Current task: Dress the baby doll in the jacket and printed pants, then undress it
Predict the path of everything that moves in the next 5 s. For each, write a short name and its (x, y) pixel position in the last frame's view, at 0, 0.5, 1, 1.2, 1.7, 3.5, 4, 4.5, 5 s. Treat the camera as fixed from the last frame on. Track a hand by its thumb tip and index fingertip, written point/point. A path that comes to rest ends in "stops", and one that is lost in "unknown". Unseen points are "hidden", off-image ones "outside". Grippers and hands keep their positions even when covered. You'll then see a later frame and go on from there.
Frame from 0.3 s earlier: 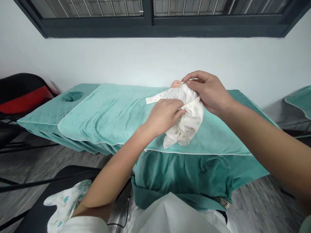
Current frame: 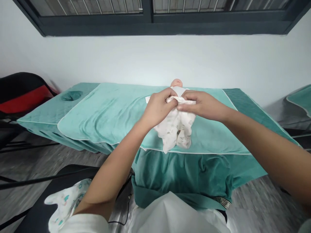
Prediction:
white printed baby pants: (175, 123) (175, 118) (174, 121) (176, 123) (179, 118) (181, 134) (180, 132) (180, 124) (177, 115)
baby doll: (177, 89) (177, 89) (177, 89) (177, 89) (177, 89) (177, 89) (177, 89) (182, 95) (178, 92)
left hand: (178, 100)/(176, 102) (176, 84)/(175, 91) (175, 89)/(173, 92) (181, 91)/(181, 100) (180, 97)/(180, 93) (181, 125)/(182, 125) (186, 123)/(187, 122) (186, 113)/(186, 112) (182, 104)/(182, 103)
right hand: (176, 108)/(181, 108) (188, 86)/(182, 99) (177, 106)/(176, 110) (180, 97)/(177, 102) (182, 106)/(179, 110) (183, 127)/(183, 127) (187, 122)/(185, 120) unknown

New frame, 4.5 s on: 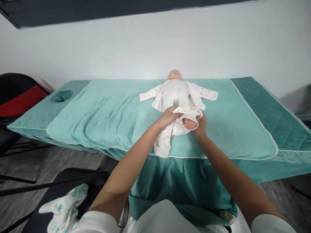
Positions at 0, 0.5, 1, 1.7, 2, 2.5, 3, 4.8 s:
white printed baby pants: (177, 127) (175, 116) (169, 111) (171, 113) (171, 114) (171, 113) (176, 117) (174, 128)
baby doll: (175, 95) (175, 88) (175, 88) (175, 88) (175, 88) (175, 88) (175, 88) (174, 94)
left hand: (185, 115)/(185, 112) (179, 102)/(180, 101) (173, 92)/(170, 95) (171, 99)/(167, 100) (169, 97)/(168, 98) (170, 100)/(167, 100) (176, 104)/(173, 105) (163, 122)/(161, 124)

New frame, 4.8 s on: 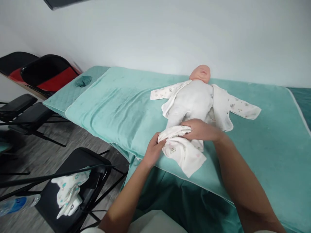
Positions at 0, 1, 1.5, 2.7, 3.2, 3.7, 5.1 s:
white printed baby pants: (181, 148) (176, 136) (178, 130) (181, 131) stops
white printed baby jacket: (171, 95) (171, 95) (171, 95) (172, 87) (165, 94) (167, 96) (163, 88)
left hand: (168, 139)/(166, 139) (165, 120)/(165, 117) (168, 110)/(171, 108) (175, 92)/(175, 94) (158, 95)/(157, 97) (159, 106)/(157, 102) (173, 119)/(173, 117)

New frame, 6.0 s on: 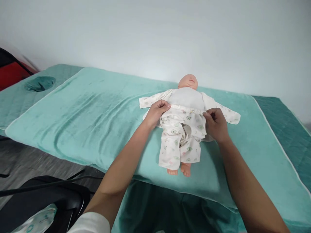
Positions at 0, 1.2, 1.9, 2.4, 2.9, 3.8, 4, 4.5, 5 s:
left hand: (172, 105)/(168, 108) (169, 122)/(171, 114) (175, 111)/(172, 110) (175, 97)/(170, 100) (172, 102)/(171, 103) (175, 108)/(174, 110) (177, 107)/(176, 108) (176, 105)/(178, 106) (173, 106)/(173, 109)
right hand: (204, 113)/(207, 116) (207, 125)/(207, 128) (196, 110)/(199, 110) (193, 98)/(198, 100) (198, 101)/(199, 102) (196, 119)/(199, 113) (195, 115)/(199, 110) (196, 110)/(200, 110) (195, 115)/(198, 111)

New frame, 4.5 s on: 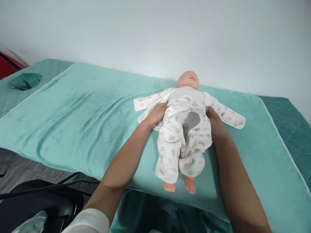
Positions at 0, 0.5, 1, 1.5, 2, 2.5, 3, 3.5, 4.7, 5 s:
left hand: (174, 108)/(176, 109) (170, 109)/(171, 112) (176, 111)/(176, 111) (170, 111)/(172, 108) (172, 108)/(175, 109) (170, 108)/(169, 109) (169, 102)/(171, 103) (170, 102)/(172, 103) (175, 101)/(173, 103) (175, 101)/(172, 103)
right hand: (196, 115)/(201, 114) (196, 120)/(199, 115) (194, 117)/(193, 113) (197, 117)/(197, 112) (197, 119)/(196, 112) (196, 117)/(197, 113) (199, 114)/(201, 114) (202, 110)/(201, 108) (197, 110)/(199, 110) (197, 109)/(200, 111)

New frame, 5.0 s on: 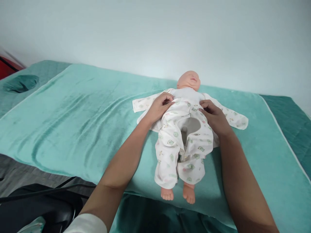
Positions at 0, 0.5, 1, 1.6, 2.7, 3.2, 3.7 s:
white printed baby pants: (182, 138) (183, 135) (183, 134) stops
left hand: (176, 102)/(172, 104) (177, 92)/(171, 93) (179, 92)/(175, 95) (176, 91)/(179, 90) (171, 99)/(175, 95) (171, 100)/(175, 95) (167, 103)/(174, 98)
right hand: (198, 110)/(202, 111) (197, 98)/(201, 102) (195, 96)/(199, 99) (197, 94)/(197, 94) (203, 105)/(198, 98) (203, 106)/(199, 98) (205, 112)/(201, 107)

